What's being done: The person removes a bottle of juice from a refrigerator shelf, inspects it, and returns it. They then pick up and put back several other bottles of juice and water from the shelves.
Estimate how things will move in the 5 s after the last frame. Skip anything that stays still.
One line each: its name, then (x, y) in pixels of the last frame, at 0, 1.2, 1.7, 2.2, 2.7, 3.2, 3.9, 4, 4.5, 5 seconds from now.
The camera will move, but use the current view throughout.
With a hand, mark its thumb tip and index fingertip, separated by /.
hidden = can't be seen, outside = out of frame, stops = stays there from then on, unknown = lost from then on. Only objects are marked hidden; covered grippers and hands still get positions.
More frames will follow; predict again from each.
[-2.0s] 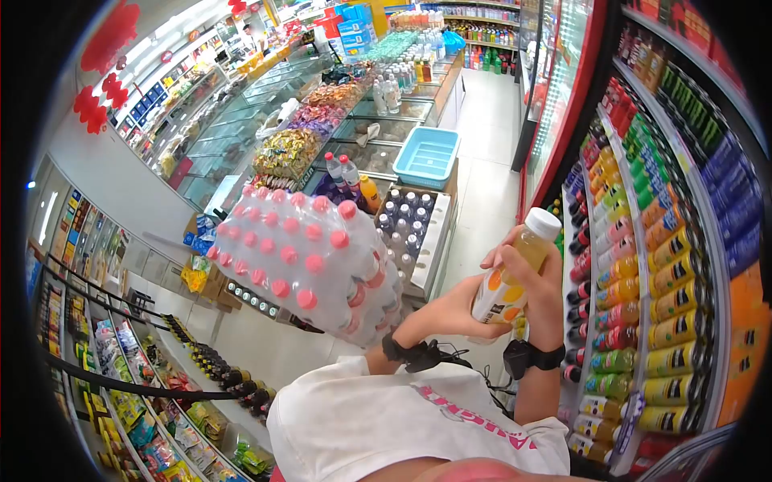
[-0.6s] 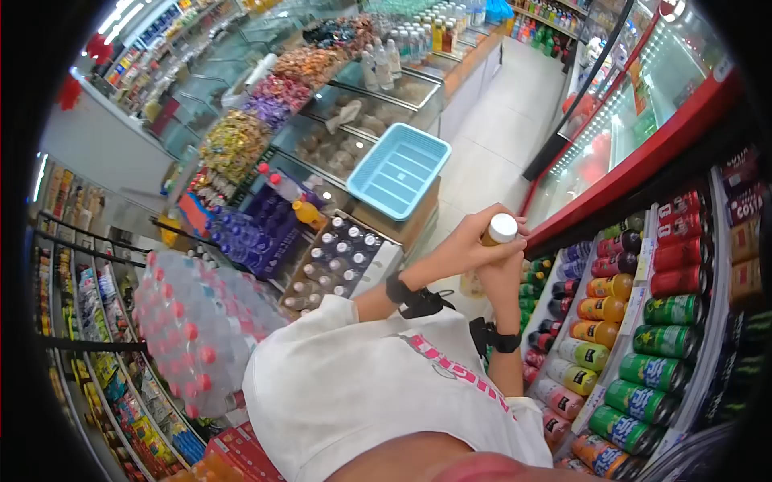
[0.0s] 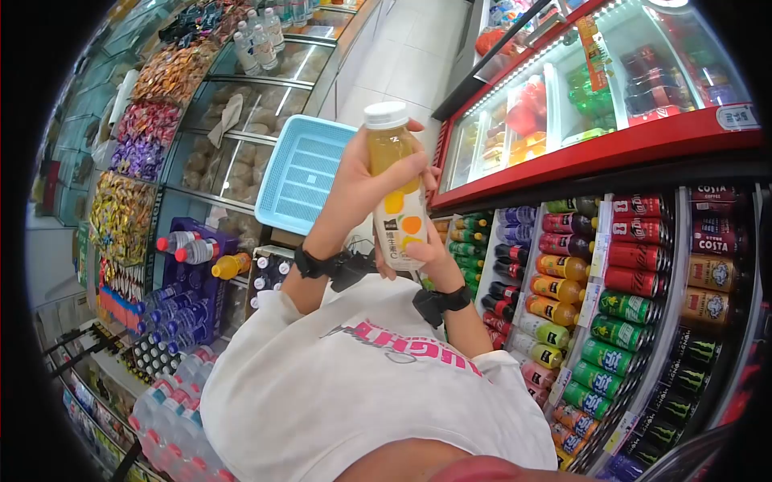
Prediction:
yellow juice bottle with white cap: (397, 187) (229, 145) (233, 164) (239, 167) (245, 170) stops
left hand: (419, 157)/(418, 129) (242, 138)/(225, 136) (238, 156)/(228, 156) (238, 141)/(199, 145) (411, 231)/(405, 211) (431, 308)/(425, 286) (446, 340)/(451, 333) (454, 353)/(459, 345) (466, 379)/(472, 369) (445, 427)/(451, 416)
right hand: (409, 247)/(382, 220) (435, 185)/(422, 184) (463, 216)/(456, 215) (479, 236)/(472, 233) (504, 311)/(502, 316) (497, 368)/(492, 379) (491, 422)/(479, 421) (485, 439)/(475, 434) outside outside

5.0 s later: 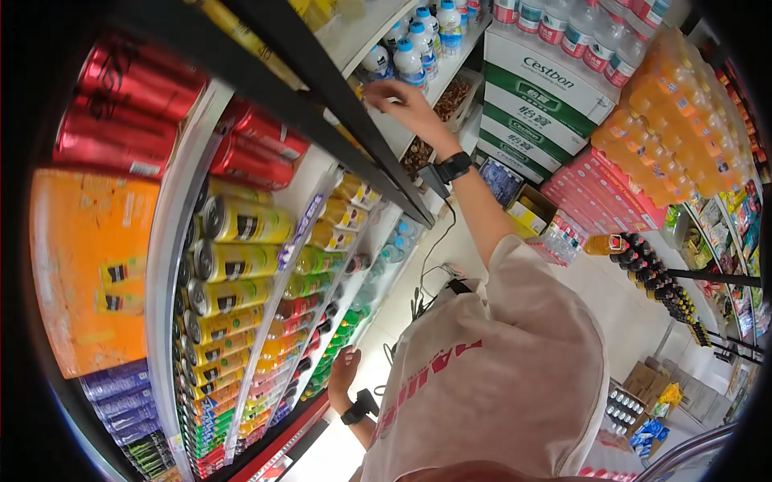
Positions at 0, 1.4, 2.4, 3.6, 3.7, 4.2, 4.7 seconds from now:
yellow juice bottle with white cap: hidden (282, 430) (289, 478) outside outside outside outside
left hand: (359, 352)/(351, 346) (323, 415)/(294, 388) (317, 474)/(299, 467) outside outside outside outside
right hand: (375, 101)/(366, 90) (265, 424)/(266, 411) outside outside outside outside outside

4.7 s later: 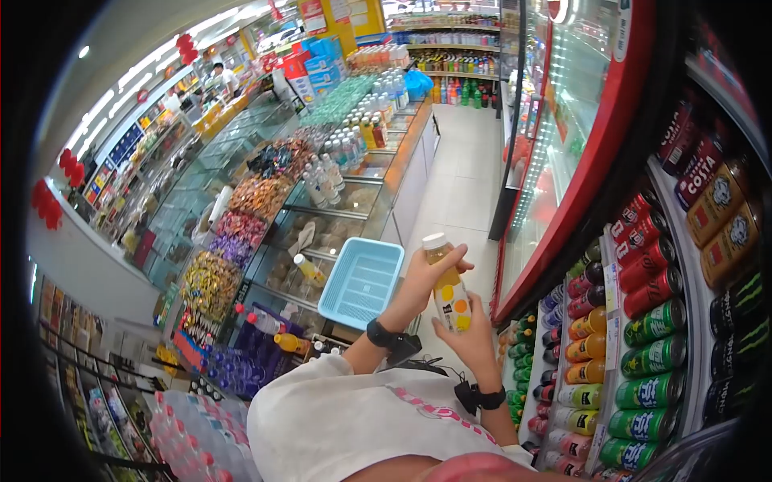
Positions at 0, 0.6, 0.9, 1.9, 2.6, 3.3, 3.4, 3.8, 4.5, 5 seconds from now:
yellow juice bottle with white cap: (448, 283) (446, 293) (446, 297) (432, 300) (427, 288) (421, 289) (420, 288) (419, 290) (417, 289) (420, 297)
left hand: (463, 252)/(458, 252) (450, 278)/(458, 261) (444, 283)/(462, 271) (451, 301)/(444, 280) (439, 285)/(443, 256) (434, 292)/(436, 260) (433, 292)/(434, 260) (434, 294)/(435, 260) (434, 292)/(429, 259) (427, 282)/(431, 273)
right hand: (434, 324)/(455, 299) (466, 326)/(438, 323) (471, 323)/(438, 328) (444, 337)/(430, 321) (448, 323)/(427, 329) (433, 330)/(423, 323) (429, 330)/(420, 323) (428, 331)/(420, 325) (429, 329)/(419, 326) (416, 339)/(426, 310)

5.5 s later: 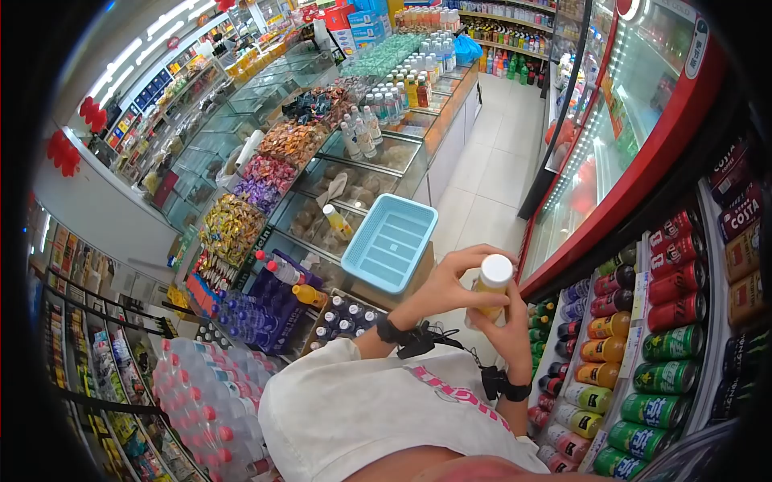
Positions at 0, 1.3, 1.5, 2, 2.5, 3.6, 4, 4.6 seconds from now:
yellow juice bottle with white cap: (487, 290) (305, 234) (309, 235) (312, 230) stops
left hand: (501, 303)/(510, 276) (307, 223)/(296, 221) (310, 227)/(298, 226) (314, 223)/(305, 221) (314, 219)/(303, 218) (363, 210)/(355, 199) (470, 328)/(469, 315) (482, 377)/(486, 367)
right hand: (469, 311)/(488, 278) (434, 261)/(435, 255) (433, 253)/(433, 247) (433, 251)/(434, 245) (428, 254)/(431, 251) (489, 328)/(505, 339) (534, 366)/(519, 377) (528, 414)/(515, 418)

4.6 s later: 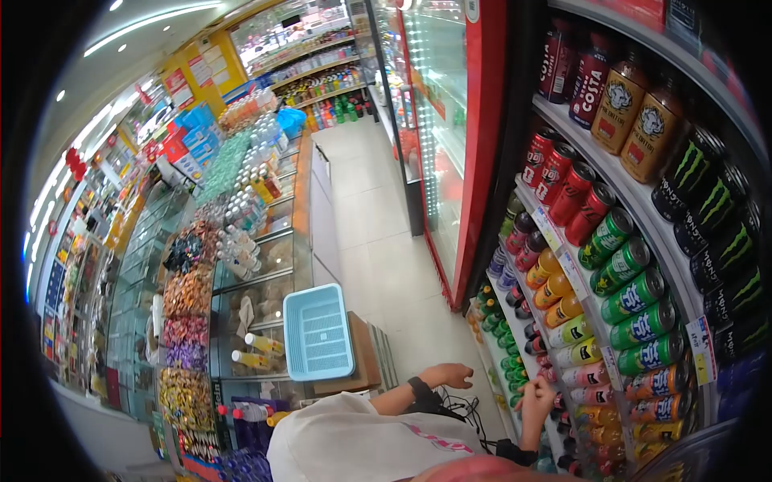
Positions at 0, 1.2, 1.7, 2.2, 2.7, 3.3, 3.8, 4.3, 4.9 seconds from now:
yellow juice bottle with white cap: hidden hidden hidden hidden hidden outside (492, 420) (400, 348) (384, 411)
left hand: (470, 386)/(468, 376) outside outside outside outside outside (488, 444)/(492, 409) (412, 378)/(405, 348) (353, 410)/(354, 396)
right hand: (529, 387)/(521, 397) outside unknown

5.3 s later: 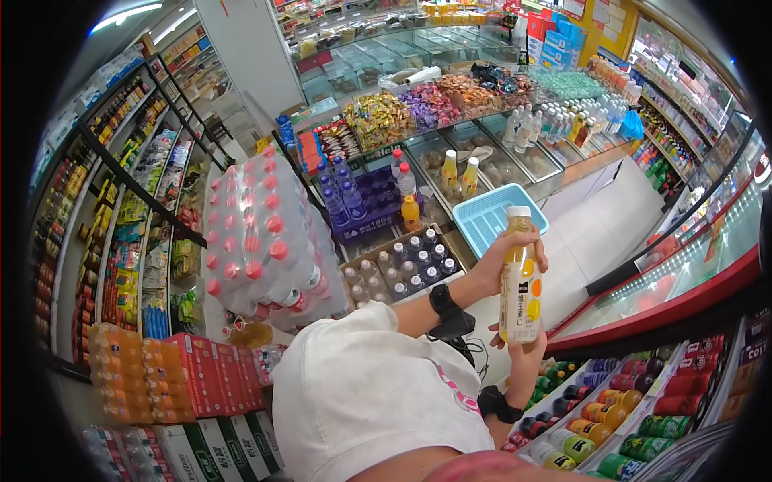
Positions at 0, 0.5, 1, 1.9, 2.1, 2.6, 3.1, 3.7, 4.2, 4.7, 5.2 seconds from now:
yellow juice bottle with white cap: (520, 276) (554, 242) (558, 197) (597, 200) (594, 200) (594, 205) (570, 184) (502, 156) (502, 168) (515, 160) hidden
left hand: (534, 234)/(536, 237) (567, 197)/(565, 210) (568, 170)/(564, 167) (608, 181)/(613, 183) (604, 181)/(609, 182) (603, 185)/(607, 182) (574, 185)/(568, 173) (510, 158)/(501, 152) (512, 170)/(503, 159) (536, 177)/(525, 162) (569, 358)/(576, 364)
right hand: (512, 338)/(519, 309) (552, 289)/(562, 274) (562, 252)/(571, 228) (611, 231)/(579, 210) (607, 232)/(574, 212) (606, 236)/(569, 224) (579, 235)/(586, 232) (575, 278)/(574, 278) (574, 286)/(571, 288) (566, 314)/(566, 316) (494, 455)/(474, 468)

